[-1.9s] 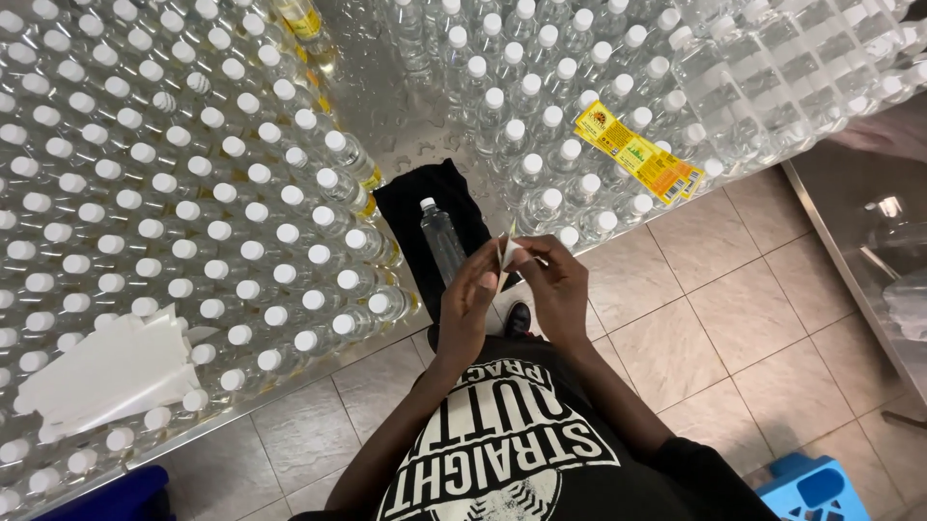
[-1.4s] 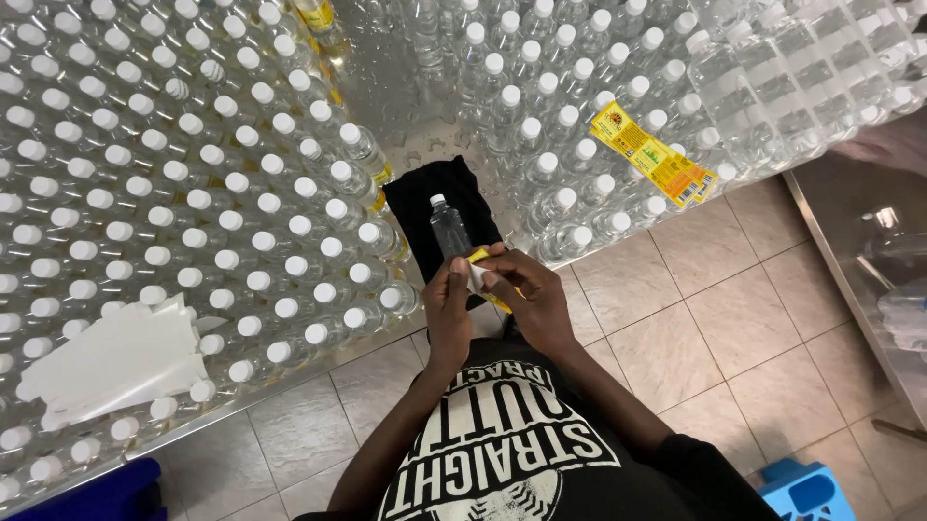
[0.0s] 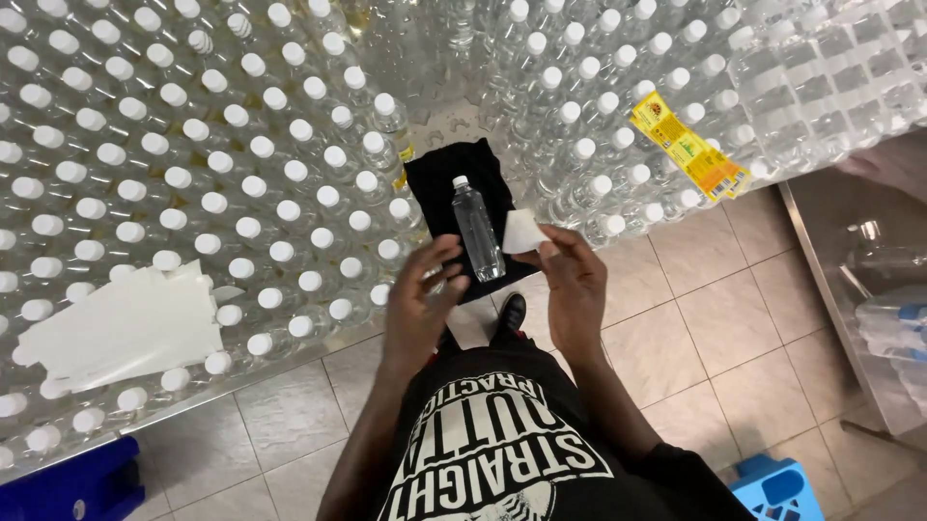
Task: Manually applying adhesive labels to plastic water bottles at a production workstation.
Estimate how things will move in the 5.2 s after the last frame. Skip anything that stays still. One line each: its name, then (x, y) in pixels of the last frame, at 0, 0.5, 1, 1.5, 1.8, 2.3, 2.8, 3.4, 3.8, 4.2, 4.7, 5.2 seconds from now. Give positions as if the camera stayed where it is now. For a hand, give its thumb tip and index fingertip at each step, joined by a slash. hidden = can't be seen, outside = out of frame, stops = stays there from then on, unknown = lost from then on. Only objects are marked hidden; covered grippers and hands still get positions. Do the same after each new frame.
clear water bottle with white cap: (478, 230) (478, 230) (478, 230) (478, 230) (478, 230) (478, 230) (476, 224) (490, 215) (445, 254) (412, 278) (424, 305) (535, 235)
yellow adhesive label: (523, 233) (497, 224) (496, 242) (484, 253) (482, 254) (480, 255) (481, 250) (515, 262) (491, 269) (456, 309) (465, 335) (454, 230)
left hand: (458, 283)/(442, 241) (489, 244)/(473, 226) (481, 251)/(468, 245) (473, 260)/(448, 261) (473, 261)/(448, 262) (473, 261)/(456, 260) (476, 254)/(449, 259) (461, 255)/(433, 225) (441, 228)/(395, 206) (437, 264)/(389, 233) (451, 305)/(416, 253) (518, 304)/(472, 247)
right hand: (548, 245)/(542, 229) (533, 279)/(521, 269) (519, 236)/(519, 244) (503, 245)/(506, 248) (502, 245)/(505, 249) (502, 247)/(505, 249) (490, 246)/(506, 247) (528, 274)/(545, 234) (494, 290)/(542, 229) (437, 325)/(468, 260) (466, 344)/(473, 284) (512, 243)/(572, 202)

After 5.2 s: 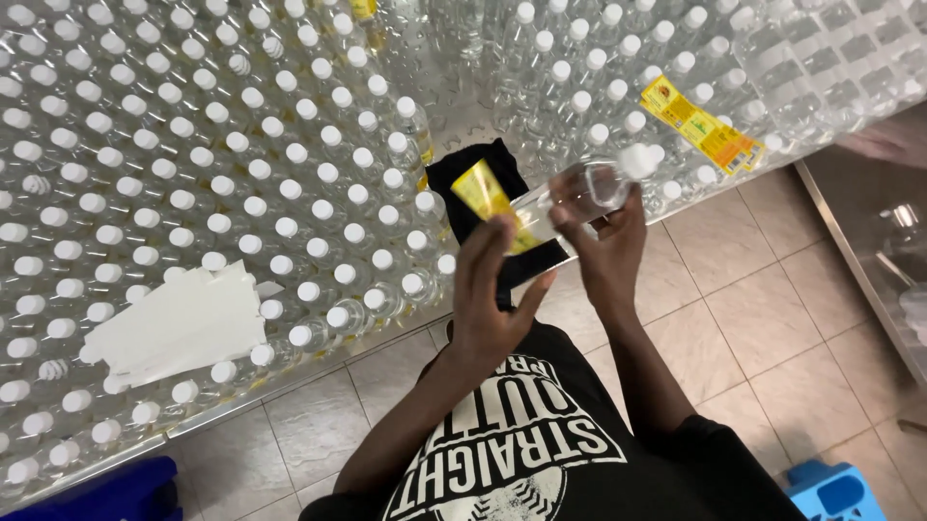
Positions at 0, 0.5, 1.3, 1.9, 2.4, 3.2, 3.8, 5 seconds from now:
clear water bottle with white cap: (569, 204) (583, 186) outside outside stops
clear water bottle with white cap: hidden hidden hidden hidden (465, 58) (507, 216) (499, 218) (499, 218)
yellow adhesive label: (492, 205) (533, 204) (407, 33) (366, 25) stops
left hand: (557, 271)/(511, 217) (553, 217)/(523, 169) (459, 211)/(393, 189) (425, 213)/(386, 203) (421, 238)/(386, 213) (434, 329)/(425, 292) (414, 233)/(450, 197) (474, 287)/(445, 264)
right hand: (547, 215)/(600, 174) (551, 222)/(582, 159) (388, 23)/outside (361, 20)/outside (454, 42)/(468, 1) (480, 193)/(495, 166) (472, 281)/(458, 252) (417, 77)/(415, 54)

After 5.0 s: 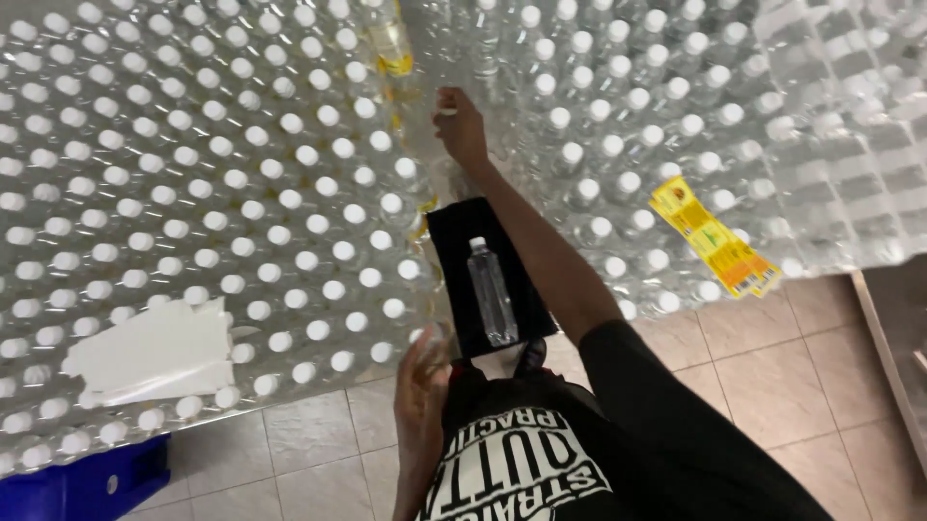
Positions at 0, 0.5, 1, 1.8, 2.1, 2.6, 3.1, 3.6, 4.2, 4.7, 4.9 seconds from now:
yellow adhesive label: hidden hidden (683, 195) (719, 218) (644, 271) (636, 324) (569, 363) (516, 370) (565, 347) (500, 372) (474, 370)
white label backing strip: hidden hidden hidden hidden (616, 269) (596, 309) (550, 340) (506, 341) (553, 326) (489, 354) (440, 335)
left hand: (440, 373)/(420, 334) (375, 364)/(383, 341) (380, 345)/(389, 327) (531, 365)/(544, 351) (564, 306)/(546, 263) (582, 305)/(571, 289) (536, 328)/(542, 312) (495, 310)/(479, 270) (531, 358)/(544, 311) (473, 338)/(509, 318) (411, 320)/(447, 300)
right hand: (437, 115)/(439, 92) (401, 57)/(423, 18) (438, 84)/(460, 52) (710, 236)/(700, 224) (648, 286)/(647, 264) (585, 325)/(605, 288) (560, 326)/(560, 314) (566, 341)/(564, 321) (572, 319)/(571, 309) (492, 353)/(488, 339) (498, 342)/(496, 331)

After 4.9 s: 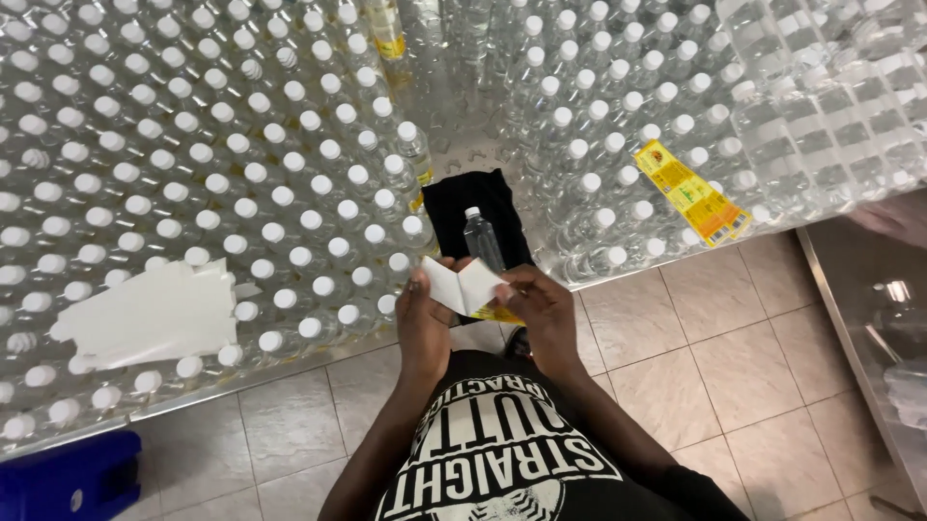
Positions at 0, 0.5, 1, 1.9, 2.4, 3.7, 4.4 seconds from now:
yellow adhesive label: (487, 291) (502, 260) (484, 248) (531, 295) (520, 275) (500, 276) (498, 278)
white label backing strip: (445, 285) (156, 313) hidden hidden hidden hidden hidden
left hand: (417, 271)/(449, 256) (62, 339)/(71, 312) (317, 301)/(354, 293) (512, 300)/(498, 270) (525, 311)/(514, 300) (487, 281)/(477, 283) (486, 283)/(478, 286)
right hand: (500, 287)/(498, 277) (562, 262)/(557, 245) (531, 295)/(519, 290) (544, 287)/(537, 279) (539, 271)/(535, 275) (511, 274)/(514, 273) (510, 276)/(514, 273)

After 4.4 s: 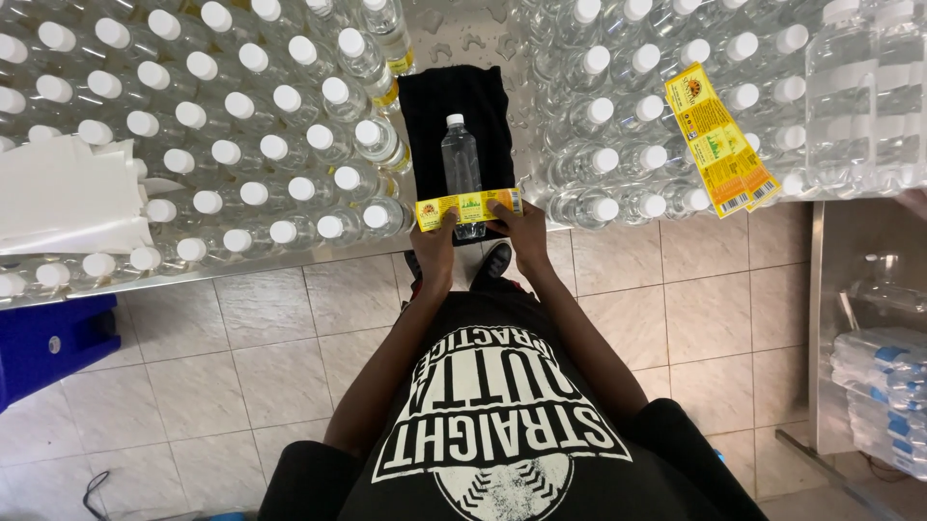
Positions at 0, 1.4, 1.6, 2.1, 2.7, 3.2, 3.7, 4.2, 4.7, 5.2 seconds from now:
clear water bottle with white cap: (462, 175) (398, 198) (360, 203) (332, 227) (421, 240) (464, 194) outside outside outside outside
yellow adhesive label: (468, 207) (439, 234) (409, 241) (352, 287) (327, 255) (399, 174) (380, 18) outside outside outside
left hand: (457, 207)/(449, 207) (395, 169)/(378, 142) (379, 181)/(358, 153) (370, 223)/(358, 184) (428, 290)/(376, 189) (452, 204)/(424, 145) (409, 157)/(381, 85) (338, 197)/(289, 134) (337, 182)/(287, 117) (355, 236)/(317, 152)
right hand: (486, 201)/(494, 197) (449, 246)/(525, 194) (398, 252)/(434, 210) (383, 269)/(404, 204) (420, 259)/(483, 207) (428, 218)/(521, 154) (472, 28)/outside outside outside unknown

